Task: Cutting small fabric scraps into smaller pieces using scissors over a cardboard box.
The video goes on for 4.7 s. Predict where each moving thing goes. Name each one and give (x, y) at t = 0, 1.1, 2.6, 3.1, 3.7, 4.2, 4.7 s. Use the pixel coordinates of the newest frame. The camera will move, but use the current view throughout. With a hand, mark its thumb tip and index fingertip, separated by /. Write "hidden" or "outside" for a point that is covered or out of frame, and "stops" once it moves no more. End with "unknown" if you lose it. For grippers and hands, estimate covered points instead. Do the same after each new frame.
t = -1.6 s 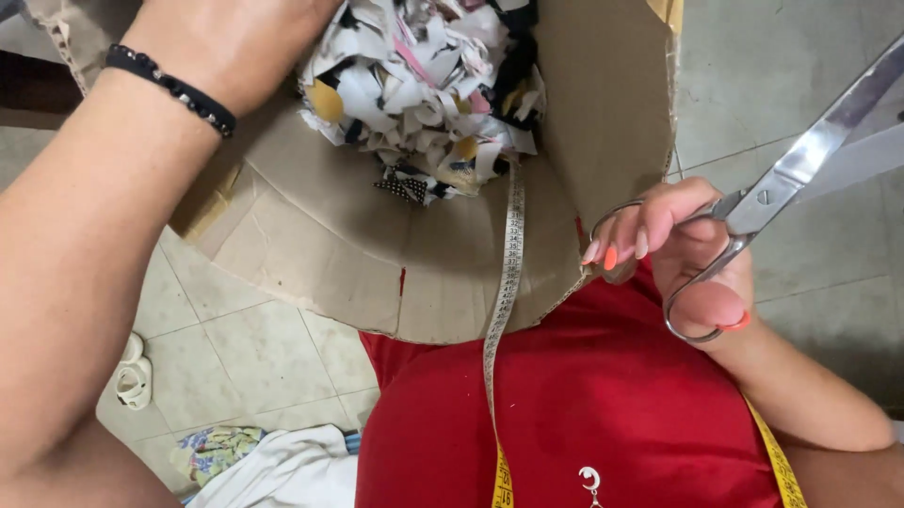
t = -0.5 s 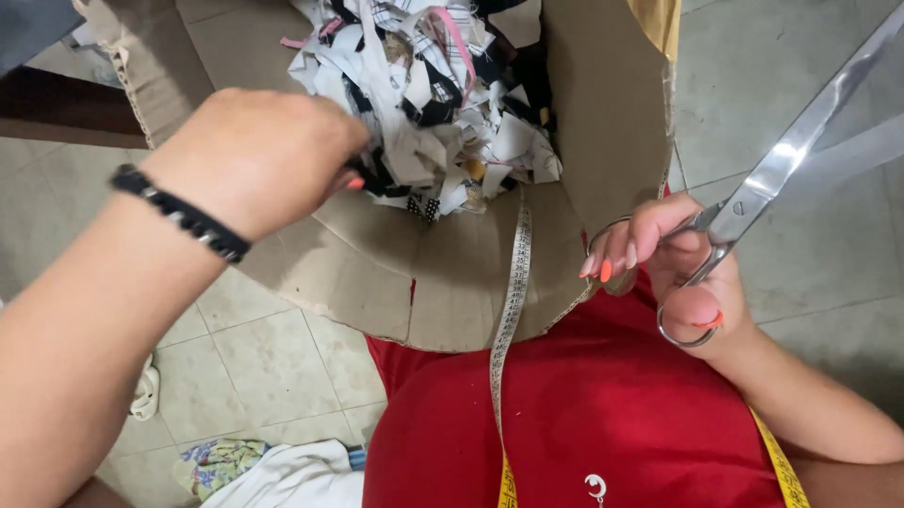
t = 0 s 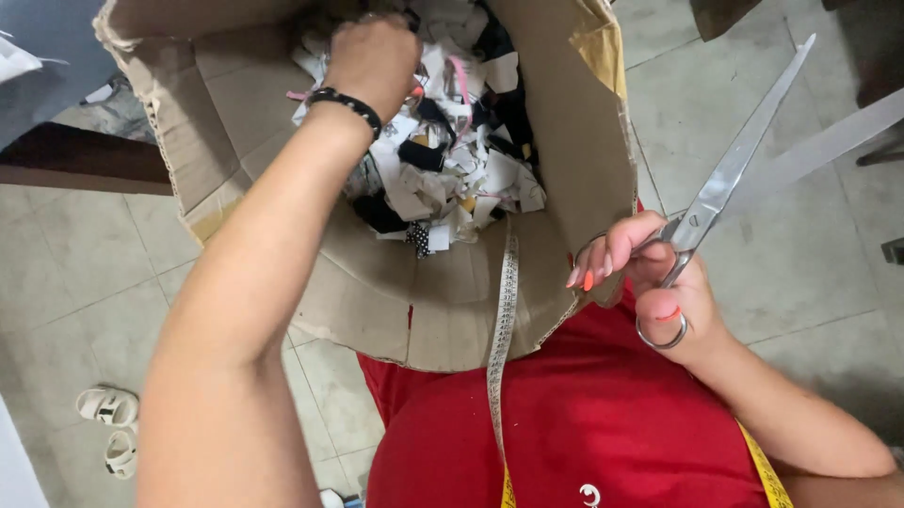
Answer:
large steel scissors: (696, 220) (496, 136) (536, 223) (454, 312) (482, 268) (475, 276) (470, 278)
white fabric scrap with dark stripes: hidden (416, 242) (411, 218) (336, 193) (382, 239) (398, 282) (389, 271)
left hand: (384, 65)/(399, 67) (370, 262)/(398, 233) (348, 252)/(382, 250) (302, 237)/(342, 219) (367, 247)/(370, 267) (396, 278)/(409, 293) (379, 271)/(391, 285)
right hand: (661, 308)/(610, 272) (412, 221)/(428, 197) (608, 345)/(545, 315) (491, 438)/(477, 364) (487, 356)/(522, 337) (476, 373)/(510, 340) (480, 385)/(517, 355)

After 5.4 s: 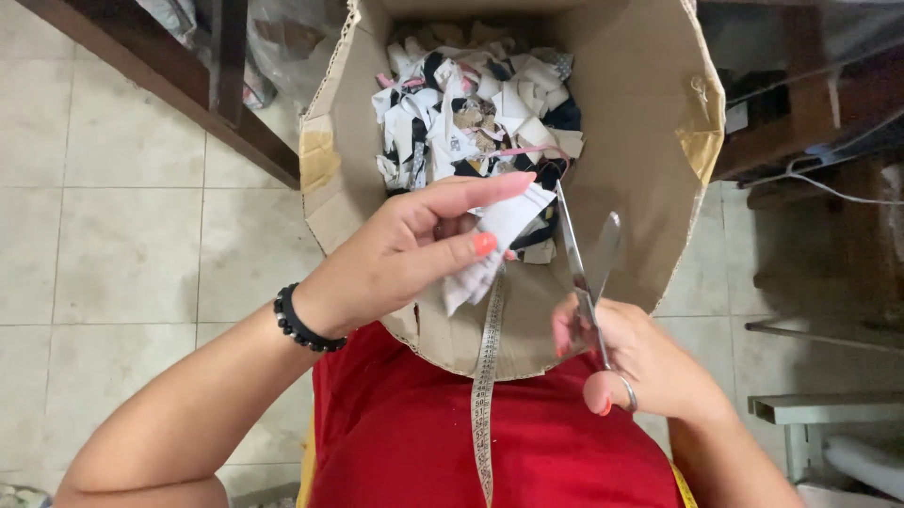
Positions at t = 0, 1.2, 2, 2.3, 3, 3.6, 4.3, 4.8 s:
large steel scissors: (585, 299) (552, 335) (490, 355) (485, 357) (675, 319) (684, 321) (708, 261) (626, 280)
white fabric scrap with dark stripes: (497, 237) (525, 283) (471, 343) (468, 354) hidden hidden hidden hidden
frayed plain white fabric scrap: hidden hidden (484, 165) (484, 165) (512, 159) (505, 147) (636, 247) (568, 271)
left hand: (489, 244)/(523, 183) (528, 293)/(488, 296) (469, 348)/(447, 353) (464, 357)/(449, 361) (523, 177)/(510, 129) (504, 135)/(483, 124) (545, 331)/(552, 324) (550, 292)/(564, 284)
right hand: (600, 398)/(567, 349) (558, 383)/(551, 388) (527, 448)/(515, 408) (534, 457)/(505, 409) (659, 335)/(616, 372) (714, 394)/(621, 368) (716, 327)/(600, 322) (610, 402)/(592, 341)

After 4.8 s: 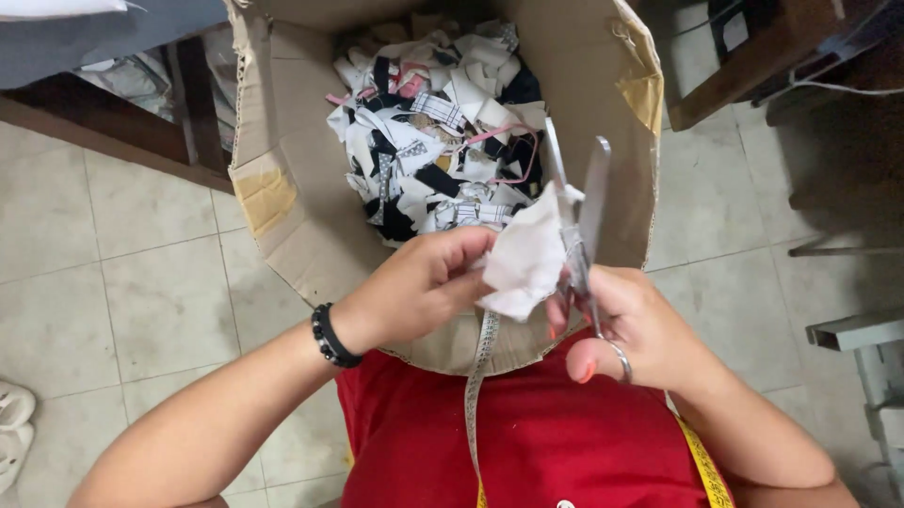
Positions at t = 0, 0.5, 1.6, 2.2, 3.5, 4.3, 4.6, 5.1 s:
large steel scissors: (578, 254) (671, 285) (531, 313) (534, 306) (567, 284) (734, 206) (606, 221) (554, 281)
frayed plain white fabric scrap: (525, 254) (406, 182) (468, 272) (486, 284) (448, 275) (479, 225) (429, 117) (479, 203)
left hand: (504, 281)/(520, 269) (352, 152)/(391, 162) (481, 274)/(469, 273) (488, 285)/(428, 283) (331, 291)/(516, 247) (459, 246)/(468, 272) (413, 167)/(462, 177) (363, 127)/(432, 200)
right hand: (572, 386)/(560, 322) (719, 404)/(700, 350) (588, 393)/(542, 367) (567, 393)/(551, 365) (644, 430)/(590, 350) (828, 334)/(658, 285) (587, 330)/(650, 256) (583, 405)/(584, 318)

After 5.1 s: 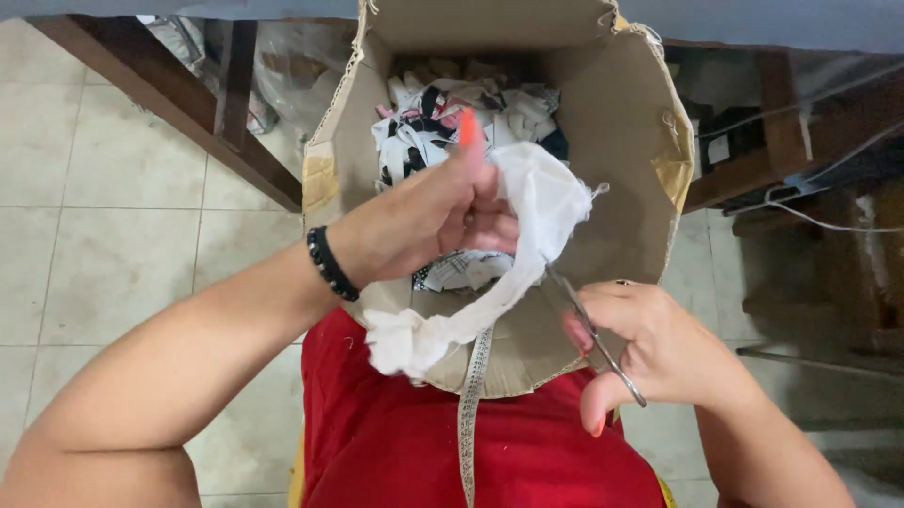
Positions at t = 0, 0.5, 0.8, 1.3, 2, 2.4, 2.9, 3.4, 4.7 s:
large steel scissors: (579, 310) (571, 288) (573, 293) (594, 297) (573, 292) (687, 222) (717, 214) (550, 297) (523, 314)
frayed plain white fabric scrap: (534, 226) (520, 232) (519, 210) (523, 234) (503, 187) (553, 265) (546, 224) (551, 191) (499, 271)
left hand: (465, 134)/(492, 214) (532, 259)/(515, 282) (507, 270)/(455, 133) (511, 229)/(513, 244) (461, 187)/(444, 231) (519, 273)/(512, 286) (489, 236)/(495, 244) (505, 207)/(503, 235) (509, 292)/(503, 262)
right hand: (593, 427)/(598, 350) (612, 401)/(590, 355) (621, 394)/(596, 365) (658, 387)/(607, 364) (600, 368)/(553, 348) (584, 247)/(598, 246) (665, 253)/(634, 225) (591, 388)/(534, 357) (548, 385)/(523, 375)

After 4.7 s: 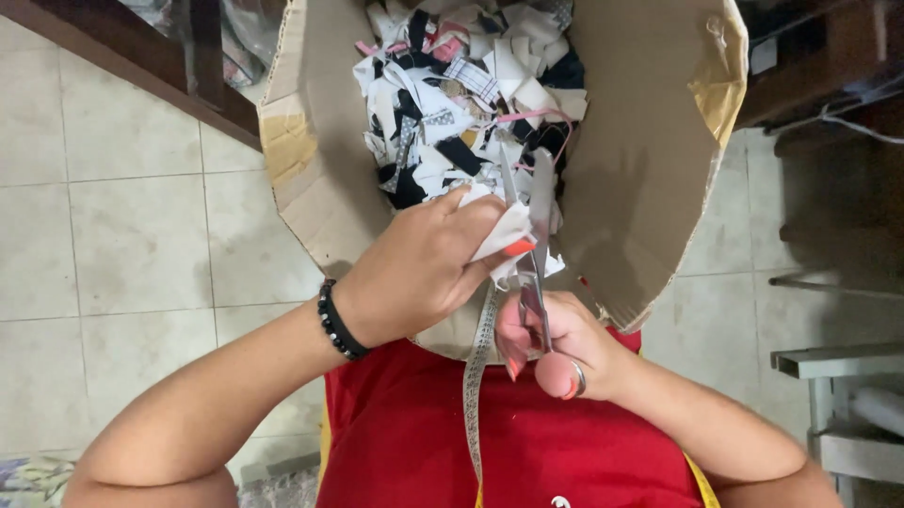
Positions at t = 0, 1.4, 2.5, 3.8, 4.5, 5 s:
large steel scissors: (531, 285) (460, 340) (780, 256) (821, 192) (900, 49) (794, 80)
frayed plain white fabric scrap: (503, 233) (434, 317) hidden hidden hidden hidden
navy blue fabric piece: hidden hidden hidden (603, 218) (536, 187) (482, 201)
left hand: (515, 258)/(507, 222) (423, 330)/(433, 320) (563, 132)/(571, 51) (524, 155)/(613, 180) (531, 182)/(531, 136) (596, 133)/(570, 114)
right hand: (561, 376)/(535, 349) (499, 432)/(483, 373) (755, 322)/(681, 282) (630, 232)/(703, 187) (621, 118)/(715, 113) (534, 175)/(627, 104)

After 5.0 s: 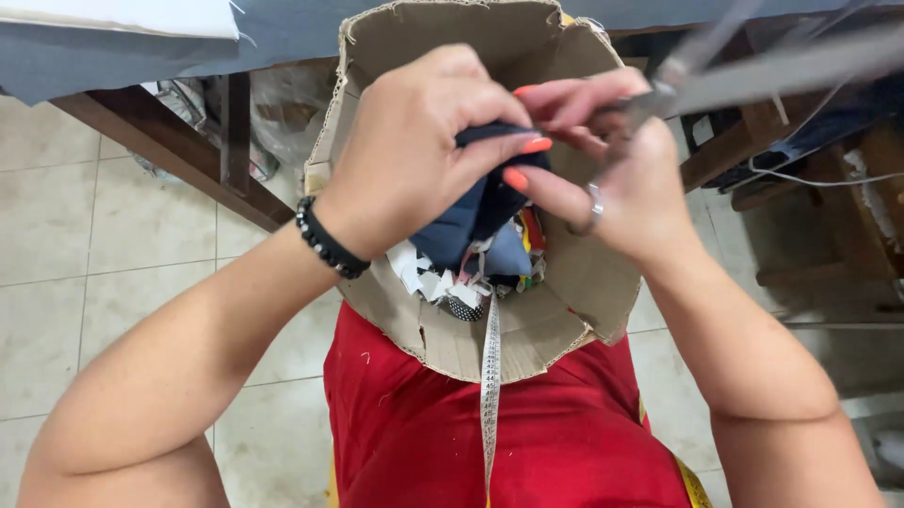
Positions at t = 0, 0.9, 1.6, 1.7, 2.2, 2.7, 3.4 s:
large steel scissors: (653, 102) (669, 41) (653, 95) (652, 82) (710, 19) (722, 34) (732, 52)
navy blue fabric piece: (477, 198) (470, 84) (485, 128) (490, 119) (533, 109) (518, 115) (509, 130)
left hand: (545, 140)/(528, 134) outside/(364, 11) (499, 45)/(516, 8) (517, 83)/outside (467, 48)/(445, 76) (431, 13)/(444, 37) (446, 94)/(438, 79)
right hand: (511, 179)/(563, 127) (601, 78)/(620, 66) (554, 200)/(597, 116) (521, 143)/(596, 100) (605, 39)/(658, 29) (580, 106)/(617, 59) (606, 83)/(656, 71)

